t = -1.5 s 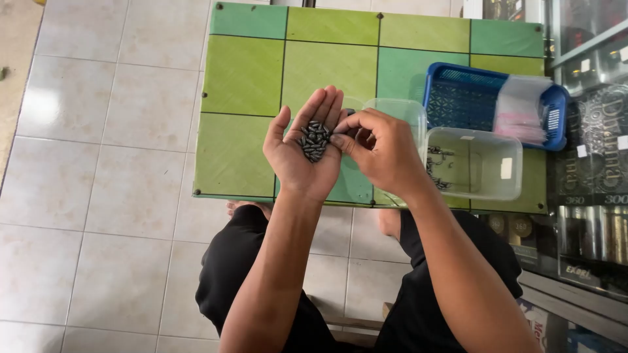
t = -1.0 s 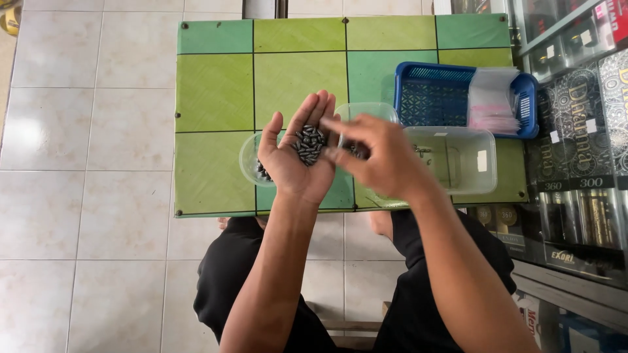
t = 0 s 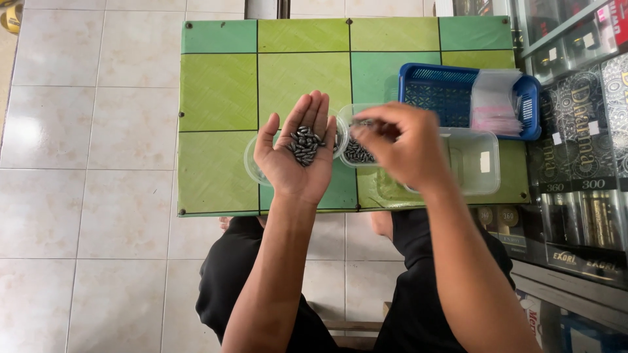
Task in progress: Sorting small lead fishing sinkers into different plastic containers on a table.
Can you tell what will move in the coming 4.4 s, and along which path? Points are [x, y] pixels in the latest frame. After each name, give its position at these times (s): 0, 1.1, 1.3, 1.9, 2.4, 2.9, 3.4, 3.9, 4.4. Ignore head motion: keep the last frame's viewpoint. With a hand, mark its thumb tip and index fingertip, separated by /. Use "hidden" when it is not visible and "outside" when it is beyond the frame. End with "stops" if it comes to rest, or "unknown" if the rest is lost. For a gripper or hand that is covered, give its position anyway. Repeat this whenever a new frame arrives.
left hand: [276, 118]/[308, 98] [309, 135]/[308, 98] [306, 138]/[310, 99] [278, 130]/[305, 105] [268, 125]/[296, 98] [276, 126]/[304, 101] [276, 124]/[304, 96] [281, 123]/[306, 99] [273, 124]/[298, 98]
right hand: [353, 129]/[351, 121] [325, 149]/[315, 123] [322, 148]/[315, 138] [400, 108]/[396, 104] [320, 146]/[313, 142] [354, 120]/[347, 122] [317, 148]/[304, 136] [353, 121]/[352, 122] [315, 156]/[306, 146]

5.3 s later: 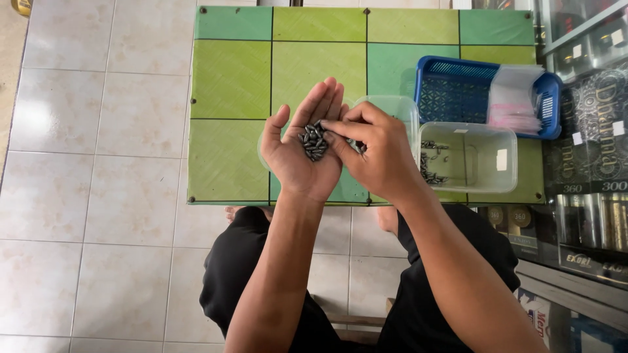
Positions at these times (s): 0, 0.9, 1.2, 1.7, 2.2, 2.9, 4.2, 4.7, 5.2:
handful of small lead sinkers: [314, 141] [243, 161] [241, 169] [249, 156] [274, 155] [345, 140] [326, 139] stops
left hand: [284, 108]/[321, 86] [206, 134]/[241, 110] [214, 135]/[251, 117] [247, 139]/[244, 108] [264, 137]/[282, 112] [345, 113]/[352, 91] [316, 118]/[329, 81] [311, 119]/[332, 87] [311, 115]/[333, 86]
right hand: [327, 132]/[321, 125] [252, 155]/[245, 143] [237, 162]/[231, 157] [294, 138]/[284, 112] [286, 149]/[280, 143] [390, 129]/[391, 94] [346, 143]/[330, 126] [347, 134]/[346, 127] [349, 144]/[336, 127]

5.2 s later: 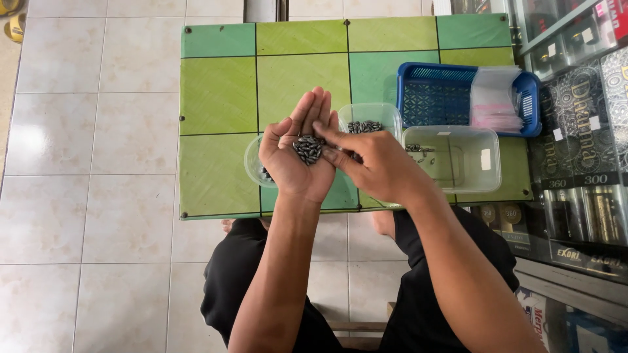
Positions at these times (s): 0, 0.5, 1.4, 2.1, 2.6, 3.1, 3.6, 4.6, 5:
right hand: [327, 151]/[314, 135] [352, 140]/[351, 130] [315, 150]/[310, 142] [315, 165]/[305, 140] [317, 144]/[314, 141] [320, 161]/[305, 134] [325, 150]/[320, 140] [318, 150]/[313, 147] [337, 148]/[321, 126]

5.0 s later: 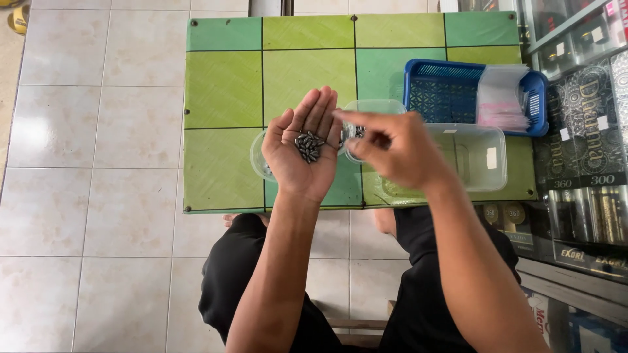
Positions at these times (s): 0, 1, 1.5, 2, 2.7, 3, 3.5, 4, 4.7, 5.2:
left hand: [291, 114]/[315, 93] [283, 112]/[314, 91] [309, 117]/[313, 90] [323, 131]/[318, 87] [307, 127]/[325, 92] [298, 123]/[318, 93] [287, 120]/[311, 93] [288, 118]/[310, 92] [292, 117]/[317, 93] [296, 116]/[321, 92]
right hand: [347, 144]/[331, 122] [338, 140]/[328, 118] [323, 149]/[316, 139] [379, 114]/[379, 106] [320, 142]/[319, 137] [362, 122]/[365, 119] [324, 149]/[316, 146] [395, 115]/[388, 101] [326, 148]/[318, 140] [354, 128]/[347, 124]

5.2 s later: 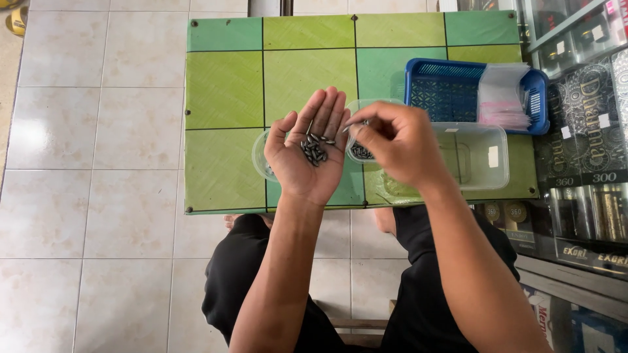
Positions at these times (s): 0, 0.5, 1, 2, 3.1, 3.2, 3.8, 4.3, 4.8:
left hand: [297, 116]/[322, 92] [294, 116]/[318, 92] [296, 117]/[323, 94] [317, 133]/[316, 99] [281, 110]/[324, 88] [283, 109]/[327, 88] [287, 111]/[325, 95] [289, 112]/[327, 97] [293, 112]/[329, 97]
right hand: [355, 128]/[348, 125] [374, 123]/[369, 108] [334, 150]/[327, 142] [382, 114]/[383, 95] [348, 147]/[336, 113] [336, 158]/[318, 125] [321, 149]/[317, 144] [320, 155]/[321, 148] [320, 156]/[319, 149]

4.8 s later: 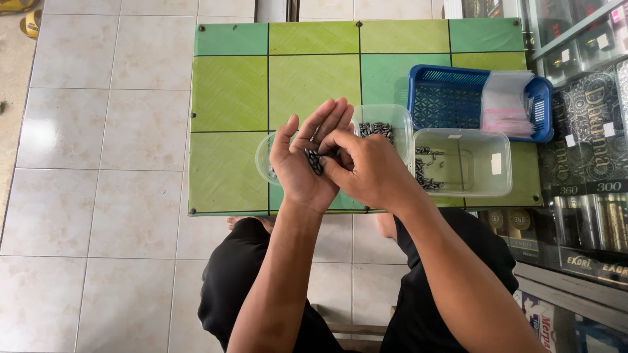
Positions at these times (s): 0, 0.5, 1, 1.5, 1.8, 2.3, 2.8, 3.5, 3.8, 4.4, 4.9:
right hand: [322, 161]/[322, 154] [410, 114]/[409, 108] [336, 170]/[320, 145] [356, 145]/[345, 137] [398, 117]/[395, 107] [328, 160]/[314, 149] [373, 117]/[369, 111] [345, 156]/[335, 128] [326, 161]/[314, 154] [395, 121]/[393, 102] [334, 158]/[320, 144]

